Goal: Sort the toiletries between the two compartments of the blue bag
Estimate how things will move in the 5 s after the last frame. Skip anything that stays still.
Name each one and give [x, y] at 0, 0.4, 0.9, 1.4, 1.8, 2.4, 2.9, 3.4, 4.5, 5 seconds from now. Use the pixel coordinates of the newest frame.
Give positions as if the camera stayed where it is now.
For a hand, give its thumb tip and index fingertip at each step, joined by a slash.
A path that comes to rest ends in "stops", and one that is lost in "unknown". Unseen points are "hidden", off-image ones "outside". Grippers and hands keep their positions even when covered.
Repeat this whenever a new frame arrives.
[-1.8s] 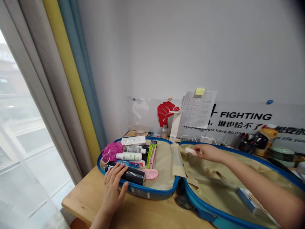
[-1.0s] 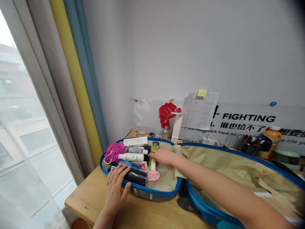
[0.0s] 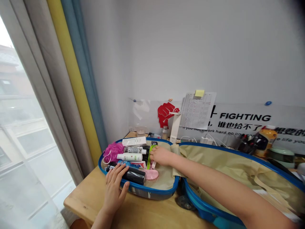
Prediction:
small brown clip: [218, 176] [218, 176] [218, 176] [207, 174] [203, 168] [157, 164] [157, 163] [157, 164] [159, 163] [159, 166]
right hand: [153, 163]/[152, 159] [152, 164]/[151, 159] [185, 151]/[185, 148] [201, 170]/[204, 170] [198, 167]/[203, 169] [156, 166]/[156, 162] [160, 156]/[161, 153] [159, 164]/[157, 161] [159, 161]/[158, 157] [237, 187]/[237, 179]

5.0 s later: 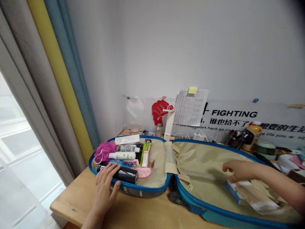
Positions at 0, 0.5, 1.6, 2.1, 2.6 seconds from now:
pack of cotton swabs: [254, 195] [216, 162] [145, 162] stops
square white and blue box: [238, 194] [238, 194] [238, 194] [201, 173] [174, 157]
right hand: [225, 180]/[226, 172] [209, 164]/[206, 156] [181, 152]/[181, 151] unknown

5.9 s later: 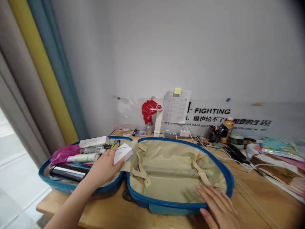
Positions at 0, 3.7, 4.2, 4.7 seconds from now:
square white and blue box: [123, 153] [193, 183] stops
long white carton: [94, 142] [94, 142] [100, 141] [134, 131]
left hand: [122, 159]/[117, 147] [100, 148]/[101, 143] [98, 145]/[99, 138] [129, 138]/[132, 125]
right hand: [200, 211]/[194, 189] [216, 195]/[205, 182] unknown

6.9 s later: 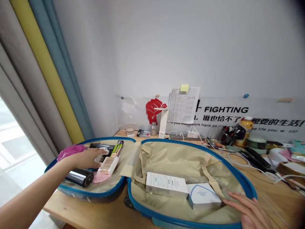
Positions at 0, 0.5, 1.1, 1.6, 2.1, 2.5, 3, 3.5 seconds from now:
black cylindrical case: [76, 176] [76, 175] [91, 160] [170, 191] [172, 200] [172, 200] [175, 200] [171, 201]
left hand: [101, 160]/[106, 152] [69, 172]/[82, 165] [92, 158]/[97, 150] [173, 202]/[169, 179] [179, 212]/[169, 189] [183, 210]/[171, 190] [185, 210]/[174, 192] [167, 215]/[164, 187]

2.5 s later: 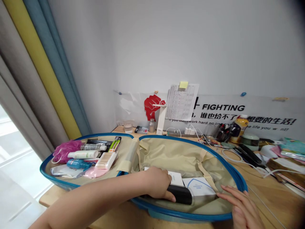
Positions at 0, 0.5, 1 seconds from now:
left hand: [178, 202]/[167, 184] [181, 202]/[170, 186] [163, 207]/[161, 181]

